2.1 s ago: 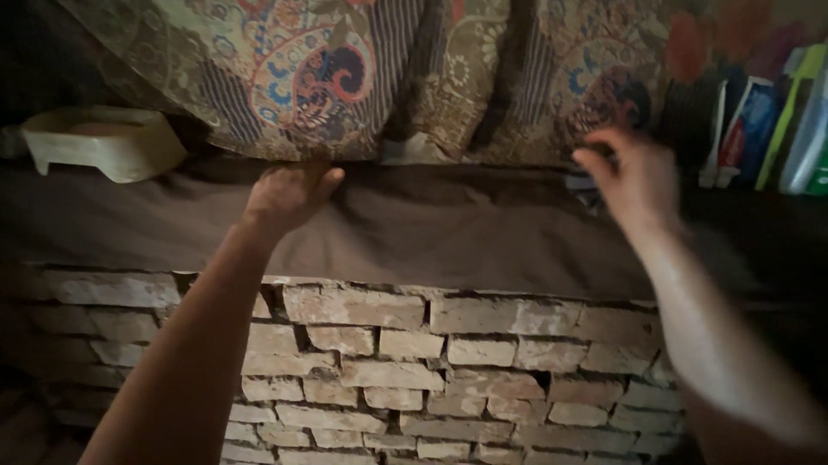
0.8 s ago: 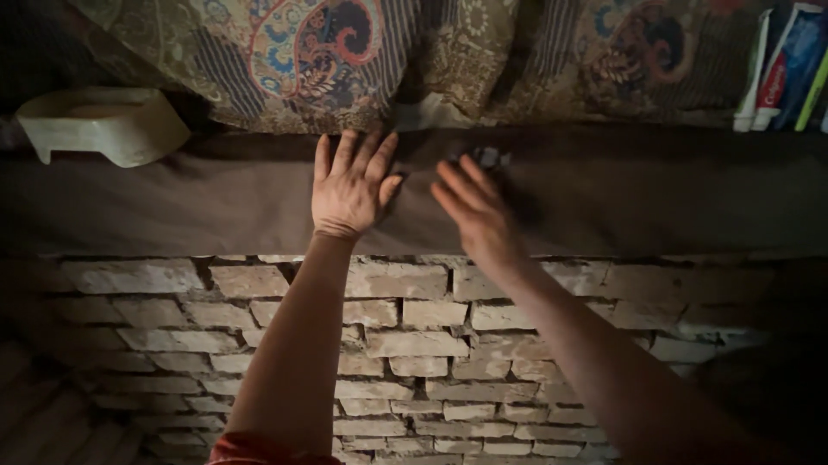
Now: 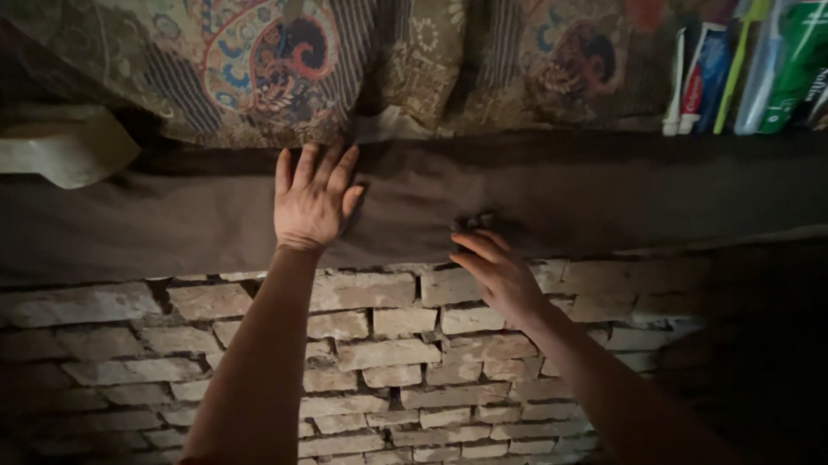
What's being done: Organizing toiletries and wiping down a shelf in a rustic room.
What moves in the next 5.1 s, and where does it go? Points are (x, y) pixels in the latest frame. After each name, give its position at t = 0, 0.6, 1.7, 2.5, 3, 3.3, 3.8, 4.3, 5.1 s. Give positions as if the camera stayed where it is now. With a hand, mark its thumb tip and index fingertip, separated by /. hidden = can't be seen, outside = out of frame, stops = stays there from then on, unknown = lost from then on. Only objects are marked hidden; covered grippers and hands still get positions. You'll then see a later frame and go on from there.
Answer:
small blue-gray wiping rag: (474, 226) (605, 146) (684, 140) (640, 142) (610, 144) (656, 146) (686, 146) (575, 158) (648, 177)
left hand: (361, 185)/(351, 144) (410, 178)/(396, 128) (544, 167)/(532, 128) (540, 167)/(531, 129) (539, 163)/(530, 128) (540, 161)/(530, 127) (537, 163)/(528, 127) (534, 162)/(525, 128) (554, 165)/(546, 121)
right hand: (474, 269)/(455, 255) (603, 164)/(593, 148) (695, 157)/(672, 143) (571, 154)/(554, 135) (628, 190)/(605, 166) (673, 191)/(654, 165) (651, 205)/(660, 160) (572, 215)/(553, 183) (662, 224)/(640, 199)

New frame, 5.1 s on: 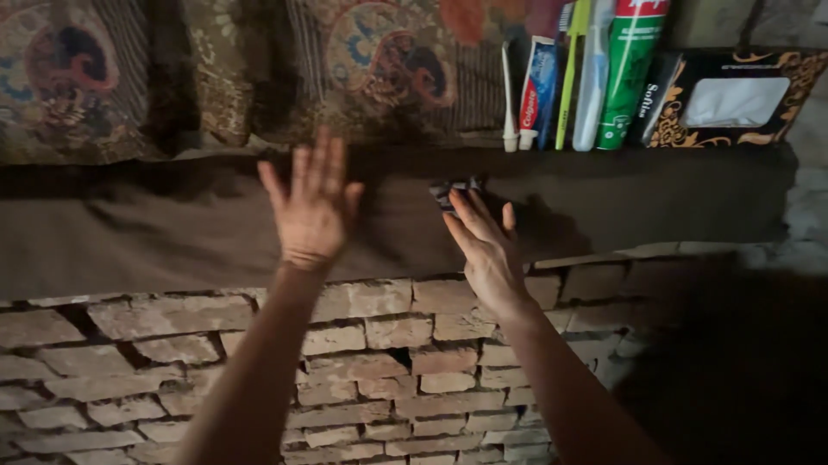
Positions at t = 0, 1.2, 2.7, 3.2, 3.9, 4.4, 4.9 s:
small blue-gray wiping rag: (457, 192) (610, 176) (550, 203) (535, 202) (552, 205) (550, 205) (536, 229)
left hand: (359, 184)/(343, 142) (429, 193)/(426, 149) (426, 196)/(425, 153) stops
right hand: (475, 237)/(448, 215) (591, 222)/(591, 189) (539, 208)/(547, 199) (525, 208)/(533, 199) (545, 211)/(551, 203) (543, 209)/(549, 202) (532, 235)/(533, 227)

